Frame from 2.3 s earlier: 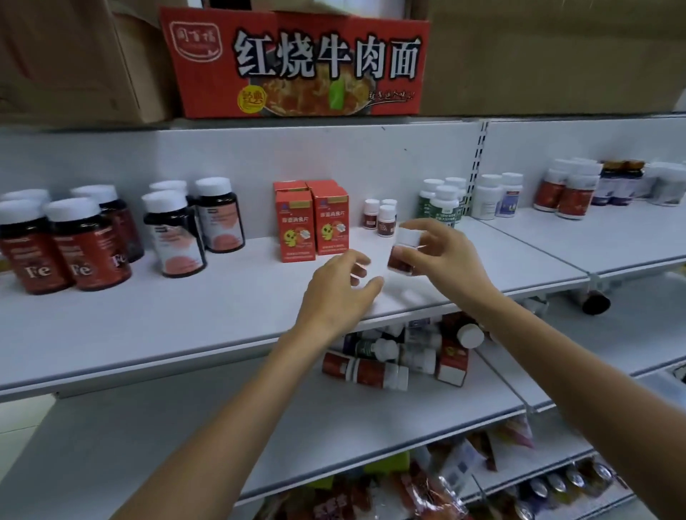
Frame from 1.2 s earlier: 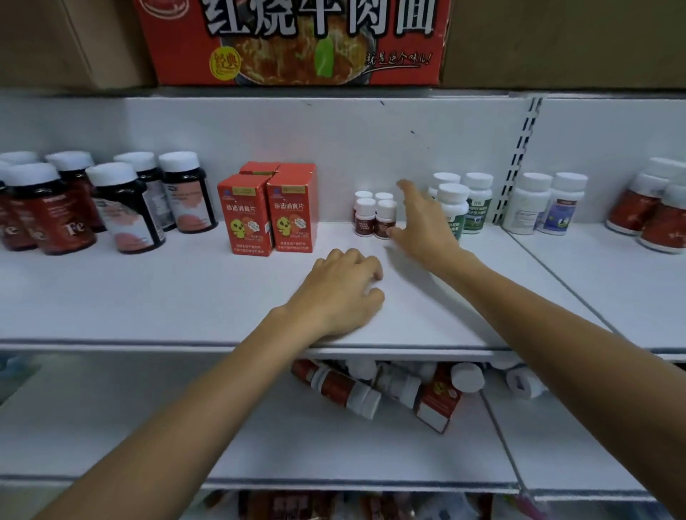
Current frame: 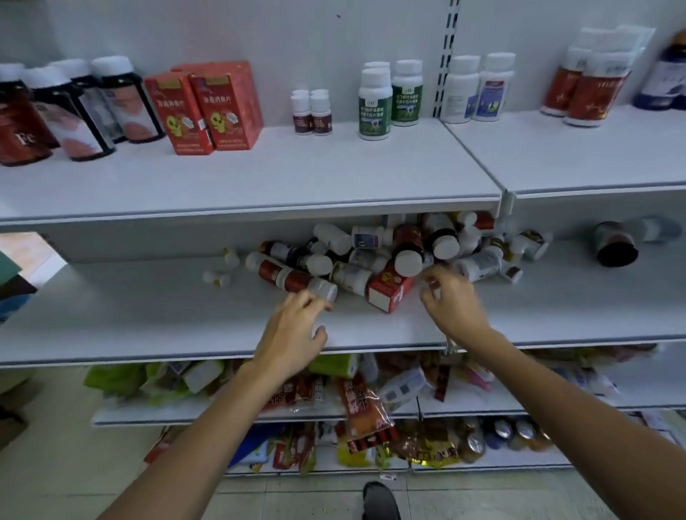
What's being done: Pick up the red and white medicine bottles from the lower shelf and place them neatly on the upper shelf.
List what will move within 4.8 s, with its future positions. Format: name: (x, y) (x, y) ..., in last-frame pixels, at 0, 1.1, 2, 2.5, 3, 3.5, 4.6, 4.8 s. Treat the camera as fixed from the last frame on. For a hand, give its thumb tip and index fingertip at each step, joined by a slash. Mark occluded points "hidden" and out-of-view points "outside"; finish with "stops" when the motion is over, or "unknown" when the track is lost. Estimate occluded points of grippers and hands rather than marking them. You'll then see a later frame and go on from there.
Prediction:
white bottle with red label: (308, 285) (316, 282) (350, 345) (675, 310) (312, 356) outside outside outside
dark bottle with red Fe label: (407, 249) (397, 251) (473, 313) outside (463, 277) outside outside outside
left hand: (324, 319)/(333, 299) (327, 298)/(311, 276) (378, 326)/(354, 282) outside/(671, 263) (363, 335)/(242, 221) outside outside outside
right hand: (427, 288)/(422, 277) (390, 247)/(402, 227) (461, 252)/(460, 234) outside (459, 235)/(461, 176) outside outside outside

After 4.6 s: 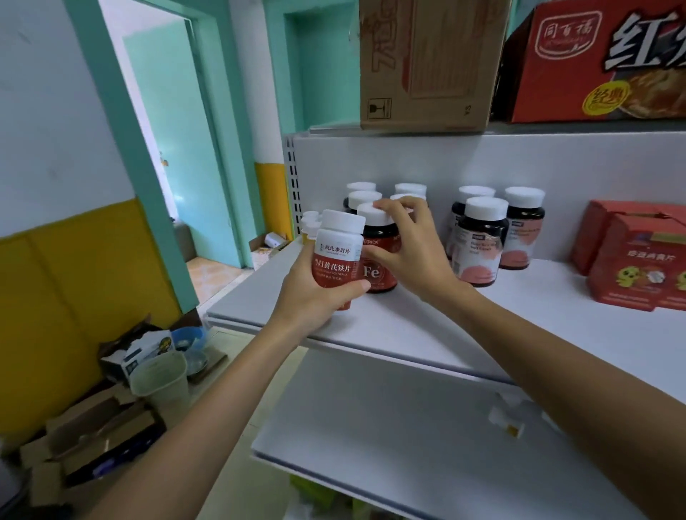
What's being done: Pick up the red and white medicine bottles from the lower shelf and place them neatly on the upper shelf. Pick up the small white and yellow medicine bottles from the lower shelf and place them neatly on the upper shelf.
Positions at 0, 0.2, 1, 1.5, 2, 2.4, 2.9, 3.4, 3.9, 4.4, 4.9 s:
white bottle with red label: (338, 257) (344, 260) outside hidden hidden outside outside outside outside stops
left hand: (371, 282)/(342, 242) (364, 294)/(344, 250) outside unknown

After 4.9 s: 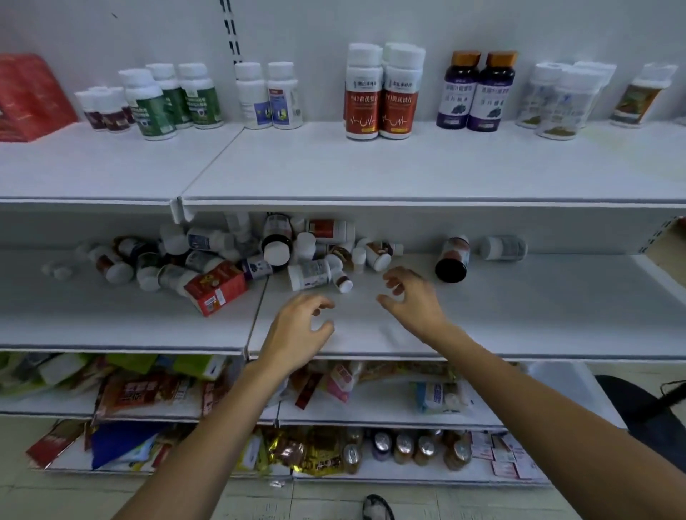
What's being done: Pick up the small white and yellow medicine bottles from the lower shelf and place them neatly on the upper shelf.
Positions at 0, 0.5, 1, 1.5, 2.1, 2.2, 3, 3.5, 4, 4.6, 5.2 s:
small white bottle with maroon label: (342, 281) (338, 283) (334, 285) (189, 382) outside outside outside (42, 110) (86, 117) (75, 114) (75, 114)
small white bottle with yellow label: (358, 258) (360, 258) (359, 263) (263, 359) (87, 368) (30, 366) outside (68, 110) (74, 113) outside outside
left hand: (330, 320)/(333, 304) (353, 273)/(339, 267) (341, 292)/(336, 284) (224, 382)/(199, 333) outside outside outside (59, 130)/(43, 90) (92, 136)/(76, 100) outside outside
right hand: (377, 294)/(383, 276) (359, 259)/(365, 248) (353, 267)/(359, 254) (244, 344)/(225, 348) (57, 381)/outside outside outside (46, 104)/(59, 100) (78, 110)/(77, 103) outside outside

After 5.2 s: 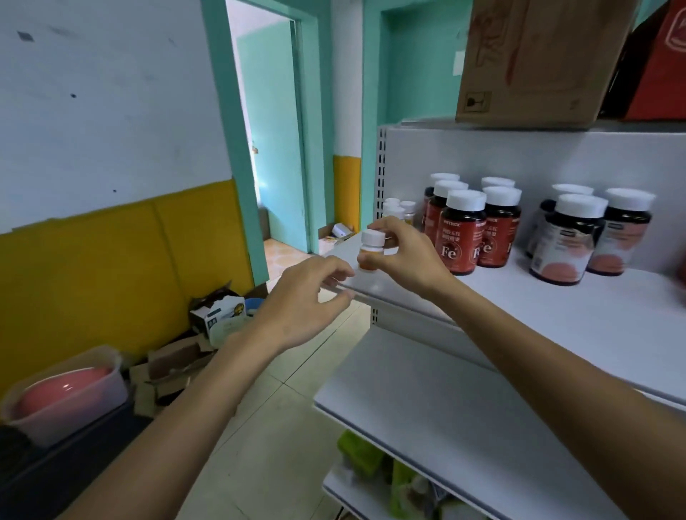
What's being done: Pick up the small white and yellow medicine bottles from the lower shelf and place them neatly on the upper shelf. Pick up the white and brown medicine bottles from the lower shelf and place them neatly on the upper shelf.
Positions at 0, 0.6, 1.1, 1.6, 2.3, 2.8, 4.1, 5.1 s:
small white bottle with yellow label: (371, 250) (385, 233) (383, 221) stops
small white bottle with yellow label: (568, 434) (568, 434) (568, 434) (568, 434) (568, 434) (568, 434) outside (462, 330)
white jar with brown-trimmed label: outside outside outside outside outside outside outside (519, 386)
left hand: (352, 288)/(358, 272) (366, 257)/(371, 256) (357, 251)/(363, 247) (398, 286)/(415, 276) outside outside outside (508, 344)/(498, 307)
right hand: (360, 257)/(367, 232) (376, 237)/(384, 214) (375, 224)/(391, 205) (415, 245)/(433, 231) outside outside outside (501, 375)/(496, 341)

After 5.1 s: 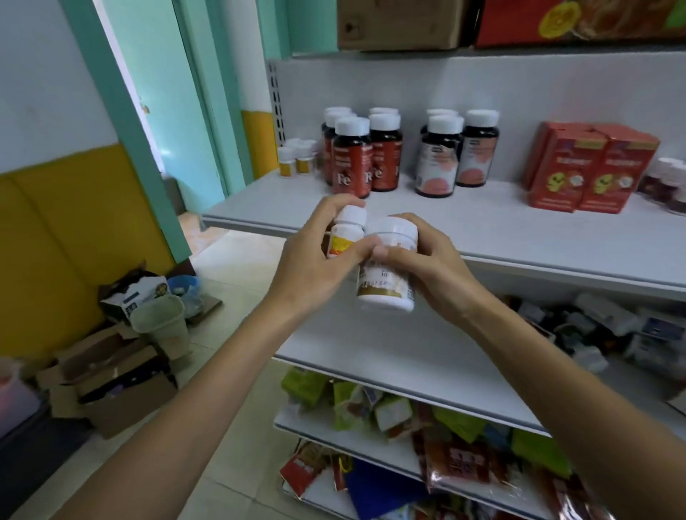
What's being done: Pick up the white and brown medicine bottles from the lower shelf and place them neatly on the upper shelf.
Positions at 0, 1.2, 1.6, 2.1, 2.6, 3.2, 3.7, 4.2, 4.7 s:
small white bottle with yellow label: (346, 233) (297, 173) (305, 158) (305, 158) hidden hidden hidden hidden hidden
white jar with brown-trimmed label: (388, 264) (383, 204) (417, 211) outside hidden hidden hidden outside outside
left hand: (378, 233)/(365, 202) (298, 179)/(283, 163) (306, 180)/(303, 163) outside unknown
right hand: (371, 255)/(371, 235) (346, 182)/(356, 158) (391, 194)/(400, 162) outside unknown

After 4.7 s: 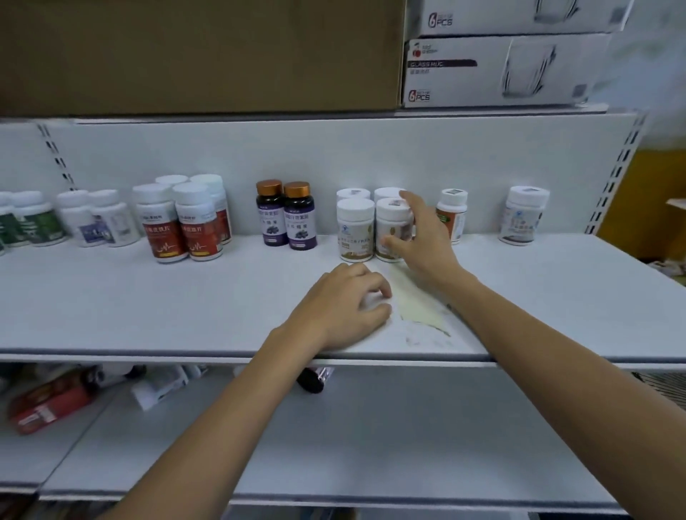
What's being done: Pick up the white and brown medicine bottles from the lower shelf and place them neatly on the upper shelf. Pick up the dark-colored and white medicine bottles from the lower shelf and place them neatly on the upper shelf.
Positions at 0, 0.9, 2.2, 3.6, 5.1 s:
white jar with brown-trimmed label: (393, 229) (411, 223) (411, 223) (411, 223) hidden
dark bottle with pink label: (314, 378) (314, 378) (312, 393) outside (338, 248)
white jar with gray label and blue logo: (383, 350) (383, 350) (381, 364) outside (443, 249)
left hand: (389, 301)/(390, 292) (158, 470)/(174, 439) (319, 417)/(297, 391) outside (362, 268)/(330, 209)
right hand: (382, 240)/(399, 193) (219, 418)/(211, 395) (377, 371)/(381, 347) outside (430, 238)/(441, 206)

